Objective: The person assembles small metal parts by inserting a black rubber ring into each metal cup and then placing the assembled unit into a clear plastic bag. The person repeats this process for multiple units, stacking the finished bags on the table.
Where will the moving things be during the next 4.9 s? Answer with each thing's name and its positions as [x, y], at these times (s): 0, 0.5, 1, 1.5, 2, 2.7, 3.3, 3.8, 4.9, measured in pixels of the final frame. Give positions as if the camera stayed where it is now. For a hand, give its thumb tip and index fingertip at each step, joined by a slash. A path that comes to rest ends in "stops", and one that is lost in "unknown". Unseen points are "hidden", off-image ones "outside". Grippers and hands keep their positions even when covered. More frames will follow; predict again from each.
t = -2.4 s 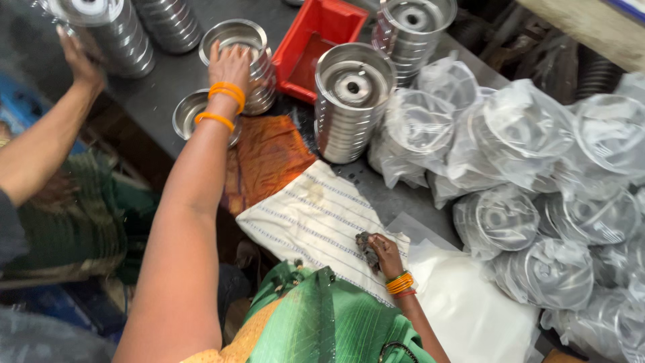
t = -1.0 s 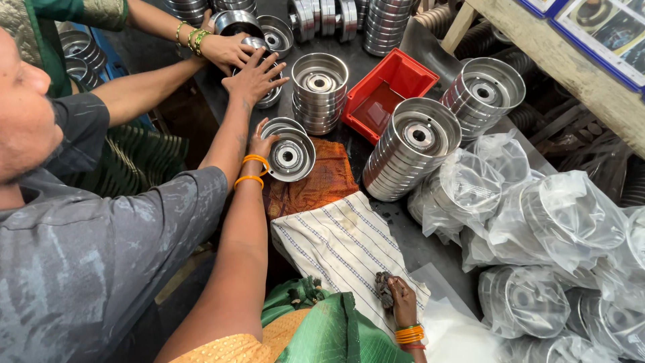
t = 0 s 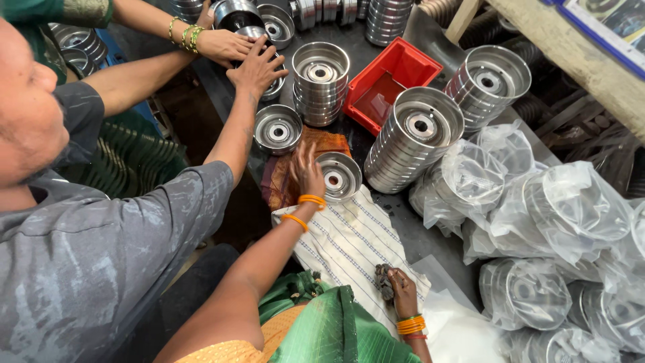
dark grey wiping rag: [384, 282] [383, 284] [382, 281] [381, 279] [382, 282] [379, 281] [378, 283] [378, 282] [408, 281]
steel cup: [277, 129] [279, 129] [328, 170] [339, 171] [338, 158] stops
left hand: [318, 165]/[315, 147] [296, 145]/[291, 141] [330, 198]/[332, 190] [342, 209]/[336, 180] [326, 192]/[316, 153] [335, 188]/[315, 149] [331, 193]/[307, 166] [329, 193]/[308, 167] [338, 226]/[336, 202]
right hand: [391, 274]/[385, 273] [389, 274]/[384, 276] [388, 272]/[384, 276] [387, 270]/[384, 272] [387, 274]/[382, 272] [384, 274]/[381, 275] [383, 274]/[380, 275] [383, 275]/[379, 273] [425, 275]/[410, 264]

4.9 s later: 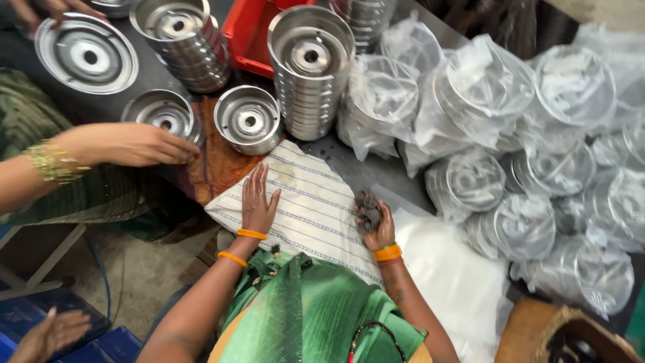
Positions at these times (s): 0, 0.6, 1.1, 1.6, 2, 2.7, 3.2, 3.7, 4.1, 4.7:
dark grey wiping rag: [368, 212] [362, 212] [348, 223] [342, 222] stops
left hand: [279, 190]/[265, 167] [297, 203]/[293, 200] stops
right hand: [382, 200]/[365, 196] [368, 203]/[361, 192] [349, 207]/[345, 207] [337, 213]/[335, 212] stops

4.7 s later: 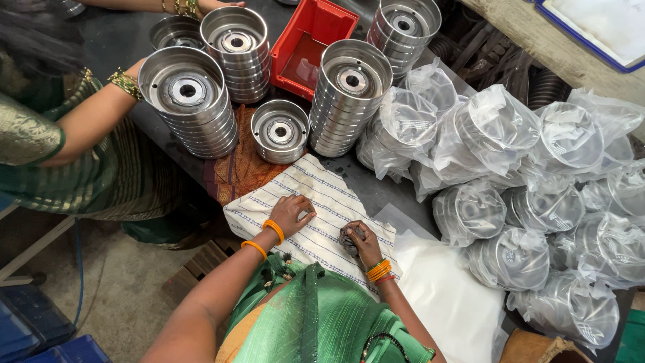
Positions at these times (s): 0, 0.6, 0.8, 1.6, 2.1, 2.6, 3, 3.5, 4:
dark grey wiping rag: [350, 240] [350, 239] [350, 239] [345, 200] [293, 59] [297, 50] [300, 43] [304, 33] [354, 150]
steel cup: [181, 84] [181, 84] [181, 84] [181, 84] [181, 84] [188, 76] [185, 76] [241, 153] [314, 192]
left hand: [313, 215]/[309, 212] [313, 215]/[310, 213] [314, 215]/[310, 213] [314, 209]/[314, 208] [237, 148]/[235, 135] [210, 120]/[204, 105] [212, 117]/[199, 99] [243, 163]/[245, 160] [308, 171]/[311, 181]
right hand: [347, 230]/[346, 229] [348, 230]/[346, 230] [347, 230]/[345, 230] [355, 188]/[345, 181] [291, 67]/[291, 54] [303, 80]/[308, 75] [304, 70]/[307, 67] [323, 29]/[327, 23] [380, 140]/[369, 129]

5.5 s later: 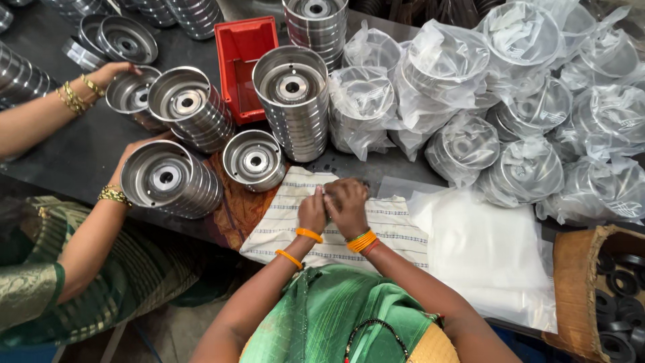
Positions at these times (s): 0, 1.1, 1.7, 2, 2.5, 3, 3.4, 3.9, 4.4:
dark grey wiping rag: [343, 190] hidden hidden [356, 214] [352, 212] [365, 221] [369, 197] [331, 200] [347, 199]
steel cup: [331, 200] [332, 183] [330, 195] [332, 200] [333, 199] [334, 182] [334, 191] [332, 194] [333, 188]
left hand: [316, 189]/[325, 205] [307, 173]/[320, 173] [305, 186]/[317, 186] [303, 188]/[314, 188] [306, 187]/[317, 187] [347, 191]/[337, 181] [345, 224]/[338, 210] [313, 208]/[302, 191] [334, 216]/[337, 209]
right hand: [332, 196]/[335, 187] [337, 219]/[331, 211] [333, 202]/[330, 197] [348, 181]/[348, 178] [351, 197]/[353, 189] [365, 194]/[361, 192] [362, 185]/[359, 178] [345, 206]/[328, 202] [351, 196]/[346, 192]

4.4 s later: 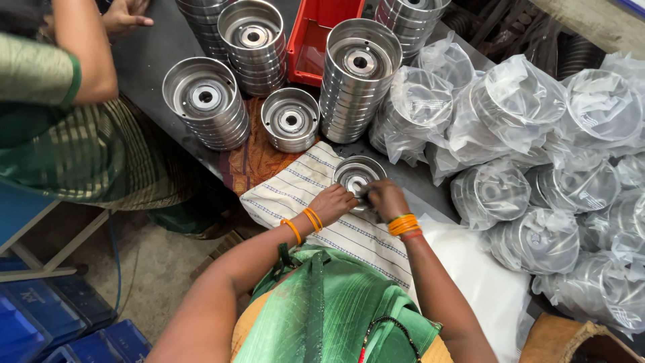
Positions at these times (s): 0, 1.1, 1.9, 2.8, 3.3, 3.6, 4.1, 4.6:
dark grey wiping rag: [367, 196] [394, 190] [398, 201] [383, 189] [392, 179] [384, 175] [364, 186] [374, 202]
steel cup: [359, 179] [286, 107] stops
steel cup: hidden [183, 80] [184, 79] [373, 191] [362, 200] [360, 200] [357, 196] [356, 185]
left hand: [348, 207]/[353, 202] [361, 215]/[361, 181] [229, 118]/[203, 93] [371, 174]/[376, 193] [343, 185]/[348, 186] [339, 187]/[348, 196] [353, 176]/[356, 195] [331, 162]/[343, 167]
right hand: [372, 194]/[369, 188] [410, 178]/[404, 172] [408, 188]/[402, 185] [378, 182]/[384, 175] [389, 173]/[389, 171] [378, 175]/[380, 170] [363, 183]/[369, 174] [375, 208]/[375, 195]

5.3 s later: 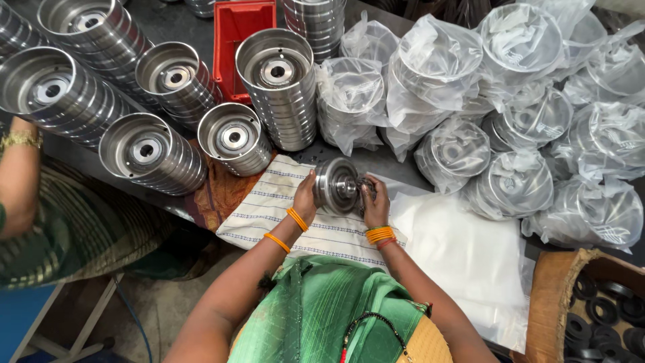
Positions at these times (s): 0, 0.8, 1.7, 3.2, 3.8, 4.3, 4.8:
dark grey wiping rag: [367, 192] [379, 211] [354, 190] [373, 204] [383, 207] [383, 206] [400, 202]
steel cup: [339, 187] [352, 182] [353, 190] [353, 189] [232, 133] [226, 126] [226, 126]
steel cup: [136, 146] [136, 146] [136, 146] [136, 146] [136, 146] [136, 146] [155, 147]
left hand: [312, 173]/[321, 171] [360, 197]/[353, 183] [342, 220]/[332, 201] [358, 221]/[355, 209] [267, 166]/[253, 158] [168, 134]/[130, 134] [177, 161]/[153, 151]
right hand: [363, 185]/[366, 177] [387, 192]/[377, 191] [358, 198]/[351, 192] [374, 200]/[375, 207] [385, 190]/[377, 191] [387, 191]/[378, 191] [411, 188]/[406, 178]

